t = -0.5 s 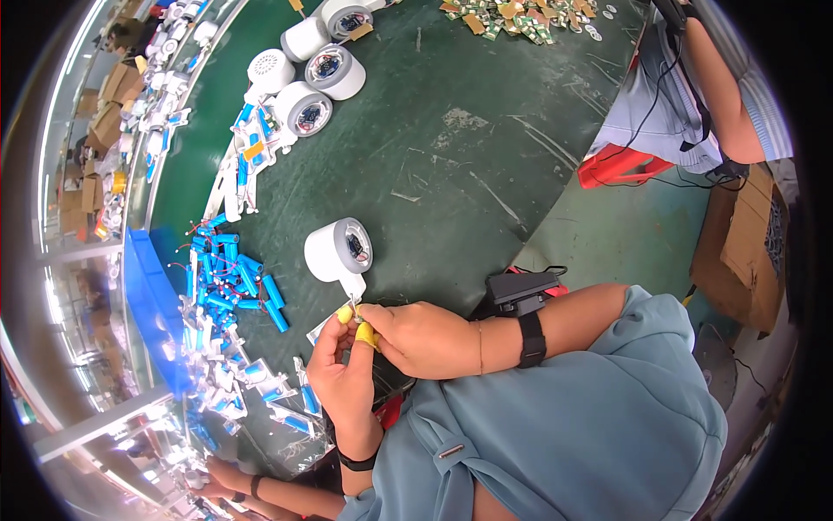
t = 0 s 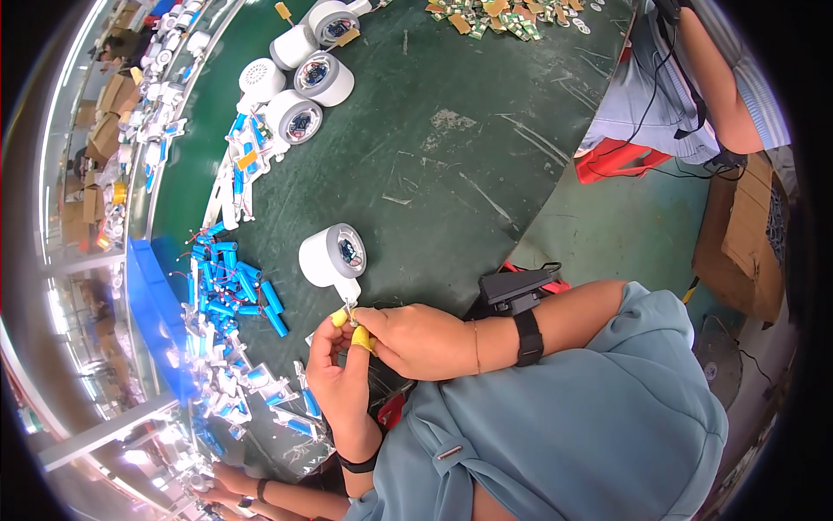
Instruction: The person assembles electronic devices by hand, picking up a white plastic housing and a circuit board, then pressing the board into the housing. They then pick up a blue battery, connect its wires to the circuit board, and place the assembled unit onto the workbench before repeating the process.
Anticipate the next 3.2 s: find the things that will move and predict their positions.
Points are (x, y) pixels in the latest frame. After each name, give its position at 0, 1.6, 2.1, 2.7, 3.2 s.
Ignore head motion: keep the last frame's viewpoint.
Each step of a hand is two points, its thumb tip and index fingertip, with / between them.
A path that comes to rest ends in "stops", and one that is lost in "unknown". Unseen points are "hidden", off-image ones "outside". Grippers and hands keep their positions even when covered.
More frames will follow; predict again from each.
white fan housing with grey rim and wired board: (333, 257) (166, 340) (170, 368) stops
white fan housing with grey rim and wired board: (294, 117) (294, 117) (289, 112) (317, 165) (352, 268)
white plastic holder with blue battery: (307, 395) (307, 395) (307, 395) (304, 377) (319, 373)
left hand: (356, 336)/(344, 313) (169, 361)/(163, 357) (281, 415)/(276, 400) (328, 384)/(313, 369) (331, 373)/(320, 365)
right hand: (374, 345)/(359, 314) (415, 292)/(390, 276) (265, 177)/(261, 146) (350, 215)/(346, 217) (370, 339)/(367, 344)

